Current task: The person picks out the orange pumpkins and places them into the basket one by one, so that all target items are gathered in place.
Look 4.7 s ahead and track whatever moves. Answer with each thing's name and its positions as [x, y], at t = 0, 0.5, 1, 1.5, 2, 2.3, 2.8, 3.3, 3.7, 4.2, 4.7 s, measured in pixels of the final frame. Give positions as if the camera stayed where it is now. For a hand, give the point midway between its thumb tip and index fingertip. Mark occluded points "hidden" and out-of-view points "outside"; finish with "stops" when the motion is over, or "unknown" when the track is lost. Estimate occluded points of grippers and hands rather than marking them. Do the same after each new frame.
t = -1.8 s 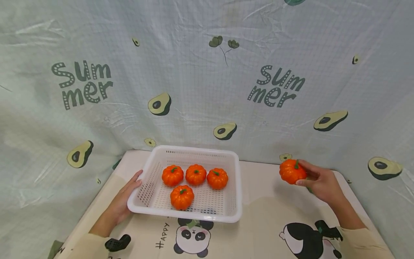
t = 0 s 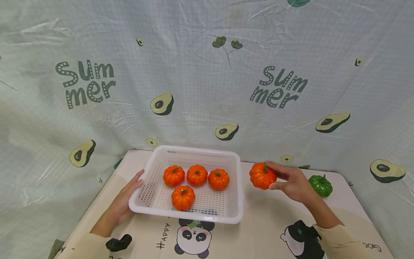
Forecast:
small orange pumpkin: [263, 176] [257, 176] [249, 178] [242, 180] [235, 183] [231, 183] [224, 186] [218, 189] [216, 191] [212, 193] [210, 197]
right hand: [263, 176] [257, 176] [249, 177] [241, 180] [235, 181] [231, 182] [224, 184] [218, 187] [214, 189] [211, 193] [208, 196]

